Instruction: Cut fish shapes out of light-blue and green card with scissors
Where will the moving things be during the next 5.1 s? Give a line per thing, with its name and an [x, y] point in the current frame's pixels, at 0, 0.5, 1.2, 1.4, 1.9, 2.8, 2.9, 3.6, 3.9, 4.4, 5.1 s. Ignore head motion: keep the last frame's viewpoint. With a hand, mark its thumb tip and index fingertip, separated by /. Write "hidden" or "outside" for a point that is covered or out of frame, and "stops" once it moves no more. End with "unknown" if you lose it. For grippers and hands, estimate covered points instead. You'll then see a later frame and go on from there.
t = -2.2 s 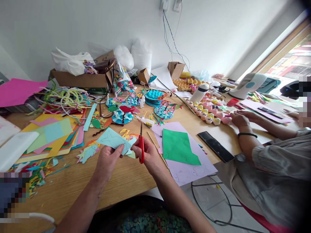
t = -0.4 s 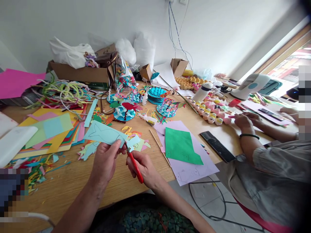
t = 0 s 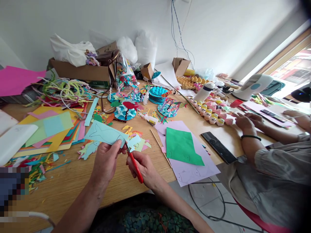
light-blue card with fish outline: [107, 134] [108, 135] [108, 137] [108, 137] [109, 137] [111, 138] [111, 138] [113, 138] [112, 138] [113, 139] [115, 139]
left hand: [125, 141]/[125, 145] [125, 141]/[125, 145] [126, 142]/[126, 148] [126, 142]/[126, 149] [126, 143]/[126, 147] [128, 145]/[127, 149] [129, 146]/[128, 149] [129, 145]/[127, 150] [128, 145]/[127, 151] [128, 146]/[127, 151] [130, 148]/[128, 152]
right hand: [126, 157]/[130, 167] [126, 158]/[131, 168] [127, 159]/[130, 169] [127, 160]/[131, 169] [127, 160]/[132, 169] [127, 160]/[134, 170] [127, 161]/[134, 170] [127, 160]/[135, 171] [127, 161]/[134, 171] [128, 162]/[135, 172] [129, 162]/[137, 172]

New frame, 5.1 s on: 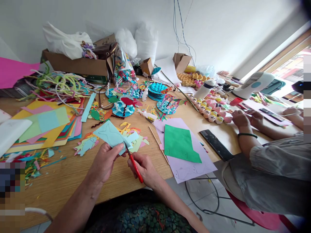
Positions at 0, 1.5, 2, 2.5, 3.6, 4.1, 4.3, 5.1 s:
left hand: [127, 145]/[125, 149] [125, 143]/[121, 148] [127, 142]/[120, 153] stops

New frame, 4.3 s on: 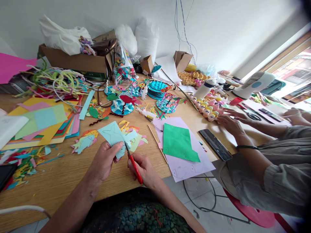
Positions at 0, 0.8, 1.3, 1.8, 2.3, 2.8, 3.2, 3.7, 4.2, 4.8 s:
light-blue card with fish outline: [114, 137] [114, 138] [115, 138] [116, 139] [117, 141] stops

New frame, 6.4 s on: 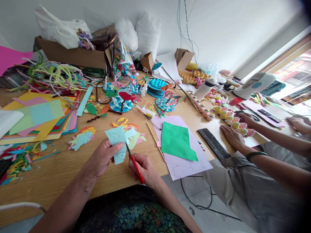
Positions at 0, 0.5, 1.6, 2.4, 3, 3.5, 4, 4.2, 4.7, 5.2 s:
left hand: [127, 144]/[120, 150] [126, 145]/[119, 151] [127, 144]/[123, 149] [127, 146]/[123, 149] [128, 146]/[127, 145] [126, 144]/[126, 144] [127, 145]/[128, 145] [126, 144]/[126, 145] [127, 145]/[128, 146] [126, 144]/[128, 143]

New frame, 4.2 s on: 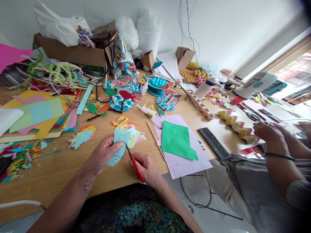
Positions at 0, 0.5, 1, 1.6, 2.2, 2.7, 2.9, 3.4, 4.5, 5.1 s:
light-blue card with fish outline: [120, 145] [120, 146] [119, 146] [120, 148] [123, 147] [125, 149] [127, 150] [128, 149] [130, 148] [131, 148]
red-handled scissors: [134, 161] [134, 161] [133, 161] [133, 161] [135, 164] [137, 168] [137, 170] stops
right hand: [127, 160]/[135, 169] [127, 159]/[135, 168] [126, 160]/[135, 169] [127, 160]/[135, 168] [127, 158]/[132, 169] [126, 157]/[127, 173] [124, 158]/[126, 173] [126, 157]/[121, 170] [127, 157]/[128, 167] [126, 160]/[130, 169]

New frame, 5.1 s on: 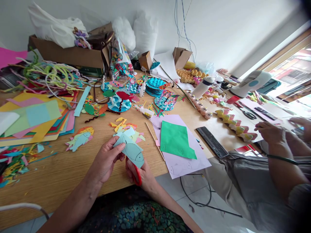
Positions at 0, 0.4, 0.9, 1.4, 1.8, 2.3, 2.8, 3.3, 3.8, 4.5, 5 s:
light-blue card with fish outline: [130, 150] [129, 152] [130, 152] [129, 155] [129, 156] [129, 156] [130, 156] [131, 156] [131, 151] [126, 145] [123, 148]
red-handled scissors: [137, 172] [137, 176] [138, 176] [138, 178] [138, 179] [138, 179] [139, 179] [140, 176] [139, 169] [140, 138] [134, 131]
left hand: [128, 144]/[126, 143] [129, 144]/[126, 145] [129, 145]/[125, 146] [128, 145]/[125, 147] [129, 145]/[125, 149] [128, 145]/[124, 150] [130, 145]/[126, 149] [131, 144]/[128, 148] [132, 139]/[127, 143] [127, 137]/[124, 141] [129, 145]/[126, 144]
right hand: [124, 161]/[129, 170] [126, 162]/[127, 170] [126, 162]/[126, 171] [128, 164]/[122, 169] [126, 162]/[119, 168] [126, 163]/[118, 168] [126, 161]/[120, 167] [127, 158]/[121, 164] [127, 151]/[122, 159] [133, 135]/[135, 143] [124, 141]/[130, 136]

